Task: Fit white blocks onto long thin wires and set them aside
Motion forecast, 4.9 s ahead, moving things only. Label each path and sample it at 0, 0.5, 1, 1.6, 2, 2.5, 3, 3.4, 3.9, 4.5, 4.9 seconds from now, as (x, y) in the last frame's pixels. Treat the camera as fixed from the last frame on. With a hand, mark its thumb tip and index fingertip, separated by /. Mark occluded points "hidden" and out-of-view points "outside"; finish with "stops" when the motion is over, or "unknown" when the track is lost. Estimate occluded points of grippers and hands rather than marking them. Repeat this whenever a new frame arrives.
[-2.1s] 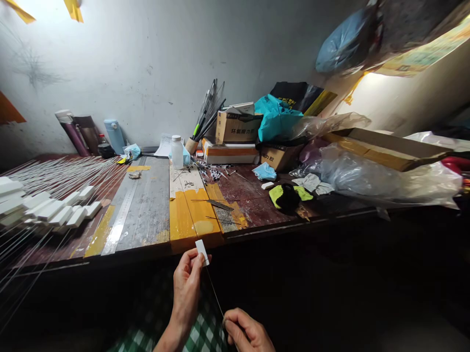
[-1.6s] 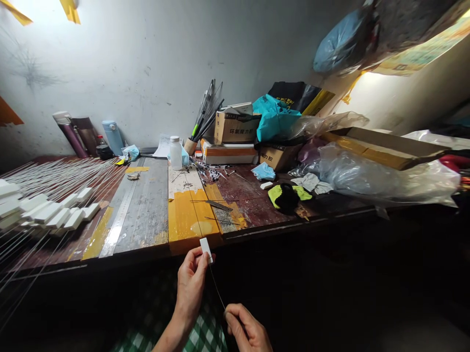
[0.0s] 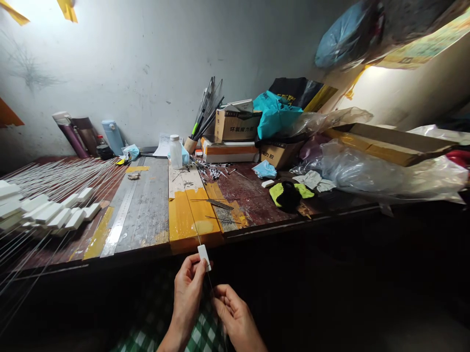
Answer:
white block on a thin wire: (204, 258) (203, 258) (201, 260) (208, 252) (203, 253) (197, 253) (201, 253) (222, 228) (215, 302) (189, 291) (156, 283)
left hand: (206, 258)/(206, 258) (205, 258)/(205, 258) (202, 261)/(203, 259) (209, 255)/(209, 251) (205, 255)/(204, 253) (199, 256)/(198, 254) (203, 255)/(203, 249) (220, 241)/(225, 223) (203, 307)/(214, 292) (182, 304)/(190, 289) (152, 298)/(158, 281)
right hand: (213, 295)/(211, 303) (213, 295)/(214, 305) (212, 299)/(212, 314) (227, 311)/(223, 326) (219, 298)/(219, 318) (207, 290)/(207, 302) (224, 303)/(223, 325) (291, 260)/(272, 243) (269, 260)/(268, 262) (228, 254)/(226, 256) (206, 247)/(207, 257)

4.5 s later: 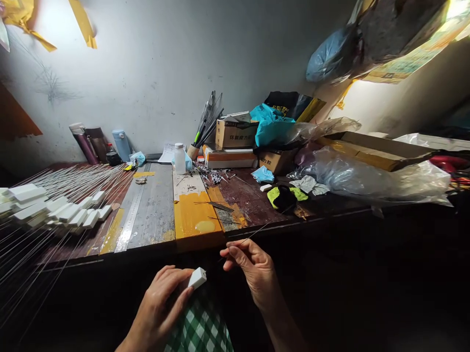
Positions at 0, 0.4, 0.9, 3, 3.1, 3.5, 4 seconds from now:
white block on a thin wire: (197, 279) (167, 273) (114, 270) (238, 291) (226, 289) (175, 264) (172, 262)
left hand: (190, 292)/(197, 278) (163, 287)/(168, 273) (113, 265)/(121, 276) (224, 325)/(224, 288) (220, 302)/(222, 277) (172, 262)/(180, 261) (169, 259)/(177, 262)
right hand: (230, 247)/(228, 249) (211, 242)/(211, 251) (145, 245)/(141, 249) (276, 275)/(256, 271) (261, 274)/(242, 271) (234, 223)/(229, 218) (235, 218)/(227, 219)

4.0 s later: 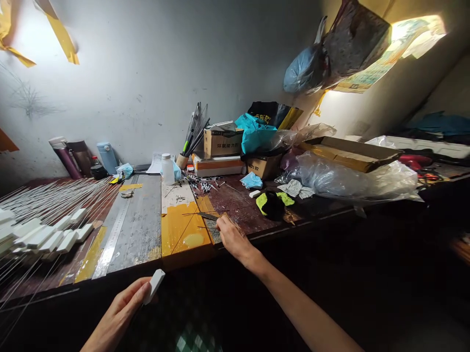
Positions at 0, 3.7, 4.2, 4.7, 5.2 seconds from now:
white block on a thin wire: (154, 285) (211, 343) hidden hidden hidden
left hand: (151, 281)/(161, 283) (134, 247)/(142, 238) (97, 239)/(123, 232) (110, 244)/(120, 237) (110, 240)/(122, 234)

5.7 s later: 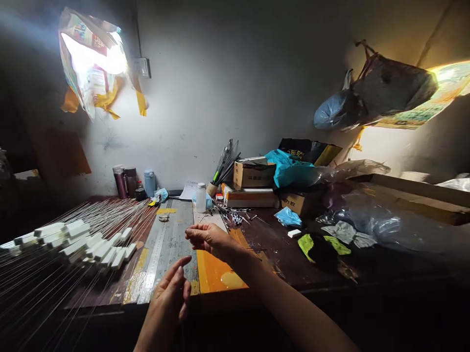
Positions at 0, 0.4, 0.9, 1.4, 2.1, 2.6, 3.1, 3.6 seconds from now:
left hand: (187, 265)/(190, 256) (188, 266)/(195, 258) (189, 267)/(193, 260) (188, 268)/(192, 262) (188, 268)/(194, 264) stops
right hand: (186, 233)/(188, 234) (185, 239)/(187, 242) (188, 239)/(188, 243) stops

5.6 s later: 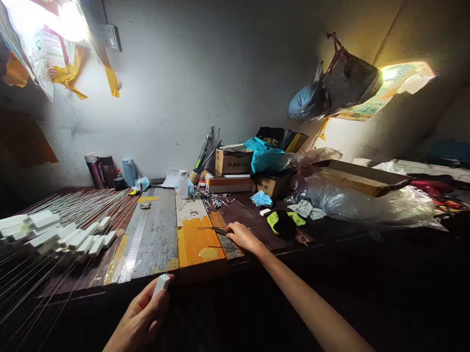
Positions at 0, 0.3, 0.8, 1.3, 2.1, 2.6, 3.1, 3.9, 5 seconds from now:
white block on a thin wire: (161, 286) (154, 298) (170, 309) (177, 306) (179, 310) (180, 309) (180, 309) (171, 299) (135, 275)
flat dark metal blade: (222, 232) (222, 227) (192, 261) (202, 255) (190, 285) (187, 287) (185, 289) hidden (216, 232)
left hand: (165, 286)/(171, 276) (161, 295)/(167, 286) (176, 313)/(181, 294) (169, 318)/(172, 303) (170, 322)/(172, 321) (172, 323)/(172, 327) (173, 320)/(174, 323) (173, 305)/(173, 299) (133, 285)/(128, 270)
right hand: (224, 231)/(224, 227) (225, 231)/(224, 232) (207, 273)/(199, 269) (209, 266)/(206, 261) (207, 296)/(198, 292) (205, 299)/(195, 298) (202, 304)/(191, 302) (234, 278)/(222, 268) (223, 226)/(217, 225)

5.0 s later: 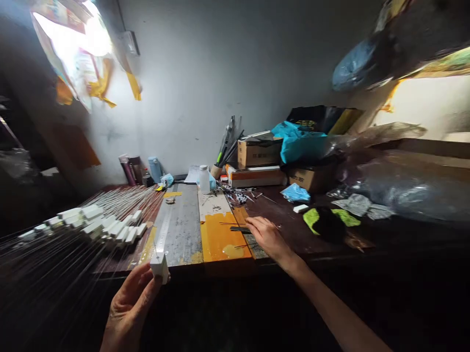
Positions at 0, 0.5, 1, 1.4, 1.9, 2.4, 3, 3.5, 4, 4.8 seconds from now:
white block on a thin wire: (159, 268) (164, 294) (170, 327) (154, 281) (154, 277) (155, 276) (155, 274) (161, 280) outside outside
right hand: (247, 225)/(241, 223) (218, 303)/(199, 312) (189, 256)/(183, 278) (170, 250)/(165, 249) (158, 251)/(156, 246) (157, 251)/(156, 247) (158, 251)/(157, 246) (174, 256)/(172, 260) (209, 321)/(202, 338) outside/(136, 349)

